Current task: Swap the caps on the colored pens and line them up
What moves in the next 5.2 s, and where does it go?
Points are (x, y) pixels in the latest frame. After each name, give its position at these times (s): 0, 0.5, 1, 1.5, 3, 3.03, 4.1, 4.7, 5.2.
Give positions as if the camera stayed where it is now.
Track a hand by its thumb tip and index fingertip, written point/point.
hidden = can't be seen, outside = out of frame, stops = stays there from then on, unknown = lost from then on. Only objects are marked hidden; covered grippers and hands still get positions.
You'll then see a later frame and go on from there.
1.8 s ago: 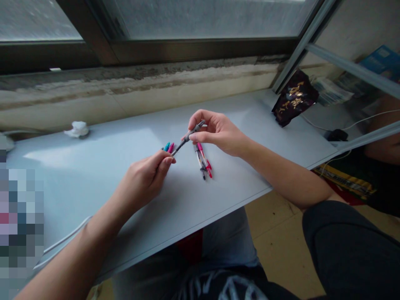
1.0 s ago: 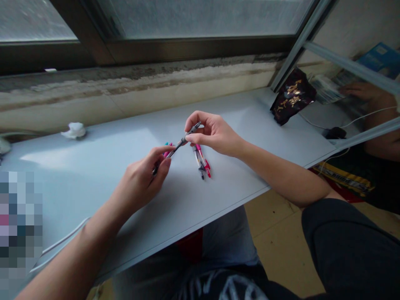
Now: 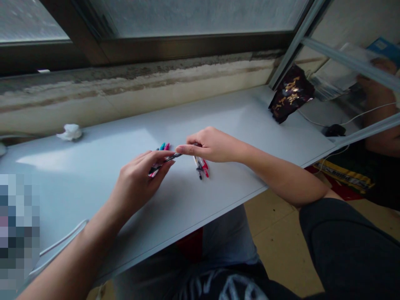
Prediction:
gray gel pen: (169, 158) (167, 156) (164, 156) (167, 157) (178, 160) (178, 160) (182, 163) stops
left hand: (170, 163)/(172, 157) (168, 160)/(169, 154) (167, 160)/(167, 155) (167, 159)/(167, 158) (186, 186)/(183, 188) (186, 186)/(183, 189) (189, 192)/(193, 186) (187, 191)/(196, 181) (185, 190)/(194, 185)
right hand: (173, 153)/(193, 156) (176, 152)/(183, 146) (180, 147)/(188, 147) (179, 144)/(196, 152) (180, 140)/(192, 144) (180, 140)/(192, 144) (177, 143)/(188, 147) stops

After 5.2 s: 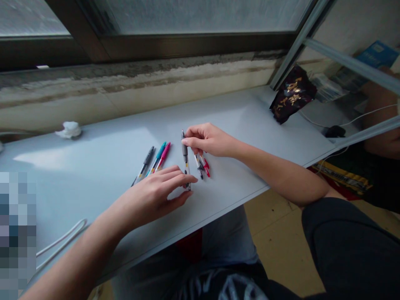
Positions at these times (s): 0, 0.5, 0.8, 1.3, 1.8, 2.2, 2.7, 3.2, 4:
gray gel pen: (186, 161) (179, 159) (188, 162) (195, 161) stops
pink gel pen: (161, 161) (161, 161) (161, 161) (161, 161) (164, 160) (176, 162) (183, 150) (186, 159) (174, 154)
left hand: (187, 189)/(196, 184) (184, 180)/(188, 176) (185, 181)/(194, 177) (173, 166)/(167, 160) (167, 163)/(163, 160) (175, 165)/(168, 160) (175, 165)/(173, 154) (174, 162)/(168, 185) (166, 162)/(165, 172)
right hand: (181, 142)/(190, 146) (183, 145)/(191, 147) (186, 155)/(184, 151) (186, 157)/(185, 154) (183, 159)/(186, 158) (171, 156)/(185, 158) (174, 128)/(201, 150) (181, 153)/(203, 156) (181, 148)/(181, 149)

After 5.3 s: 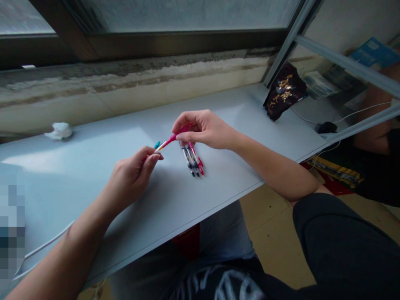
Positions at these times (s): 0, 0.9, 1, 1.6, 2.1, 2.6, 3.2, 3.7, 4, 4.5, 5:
pink gel pen: (162, 147) (164, 152) (165, 157) (161, 152) (160, 154) (160, 153) (159, 154) (167, 156) (174, 160) (163, 159) (167, 161)
left hand: (157, 158)/(158, 161) (161, 162)/(163, 157) (166, 163)/(166, 158) (161, 160)/(162, 155) (161, 160)/(163, 155) (160, 160)/(163, 153) (160, 160)/(162, 152) (170, 175)/(181, 161) (182, 191)/(187, 169) (180, 186)/(177, 171) (179, 187)/(177, 174)
right hand: (176, 139)/(176, 135) (171, 150)/(173, 145) (167, 145)/(185, 152) (168, 142)/(175, 137) (169, 149)/(180, 149) (170, 153)/(172, 143) (169, 154)/(173, 150) (168, 140)/(177, 138) (171, 145)/(171, 130) (172, 152)/(165, 138) (172, 149)/(168, 138)

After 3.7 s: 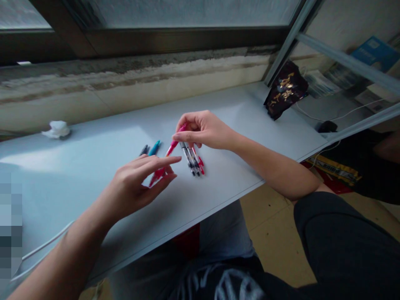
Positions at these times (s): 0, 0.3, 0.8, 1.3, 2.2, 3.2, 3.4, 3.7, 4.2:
pink gel pen: (167, 156) (174, 160) (163, 158) (167, 161) (166, 159) (169, 158) stops
left hand: (170, 175)/(182, 160) (183, 191)/(187, 168) (180, 186)/(178, 171) (179, 187)/(177, 174) (175, 181)/(175, 173) (178, 183)/(179, 177) (180, 185)/(180, 178) (180, 185)/(182, 176) (179, 183)/(179, 178)
right hand: (168, 140)/(177, 138) (171, 145)/(171, 129) (173, 151)/(165, 138) (172, 148)/(168, 138) (179, 168)/(170, 149) (179, 169)/(175, 143) (180, 169)/(174, 143) (180, 169)/(175, 143) (181, 149)/(173, 139)

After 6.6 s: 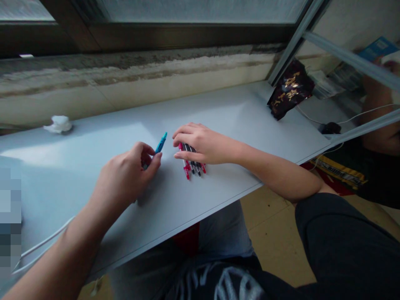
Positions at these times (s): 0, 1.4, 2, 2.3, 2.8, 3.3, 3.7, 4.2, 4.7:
teal gel pen: (154, 155) (165, 155) (161, 156) (159, 155) (163, 156) (170, 164) (170, 160) (169, 161) (166, 161)
left hand: (159, 156)/(152, 160) (165, 162)/(157, 171) (165, 160)/(160, 162) (163, 159)/(160, 158) (165, 161)/(165, 165) (173, 168)/(173, 177) (171, 167)/(174, 169) (170, 168)/(174, 169) (170, 164)/(169, 170)
right hand: (174, 157)/(176, 151) (171, 155)/(175, 146) (173, 141)/(185, 146) (173, 145)/(176, 136) (177, 150)/(177, 142) (183, 154)/(182, 145) (174, 134)/(178, 130) (173, 141)/(179, 129) (177, 147)/(177, 138)

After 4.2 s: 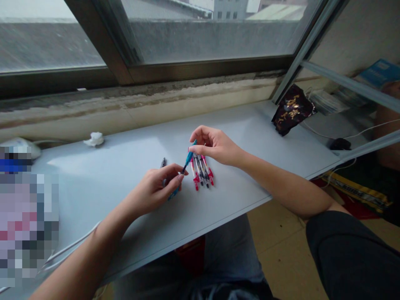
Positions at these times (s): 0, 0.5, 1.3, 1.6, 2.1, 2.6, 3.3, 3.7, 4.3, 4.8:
teal gel pen: (182, 172) (180, 172) (179, 173) (178, 173) (178, 171) (190, 176) (183, 169) (184, 170) stops
left hand: (183, 178)/(185, 180) (183, 175)/(181, 180) (184, 175)/(182, 175) (184, 175)/(181, 176) (184, 174)/(184, 169) (195, 202)/(199, 192) (192, 192)/(189, 187) (193, 194)/(189, 185) (193, 192)/(189, 187) (194, 193)/(187, 189)
right hand: (187, 155)/(192, 144) (189, 160)/(190, 152) (186, 159)/(200, 166) (188, 163)/(196, 164) (182, 155)/(206, 165) (181, 153)/(199, 159) (184, 150)/(197, 158) (186, 151)/(198, 159) stops

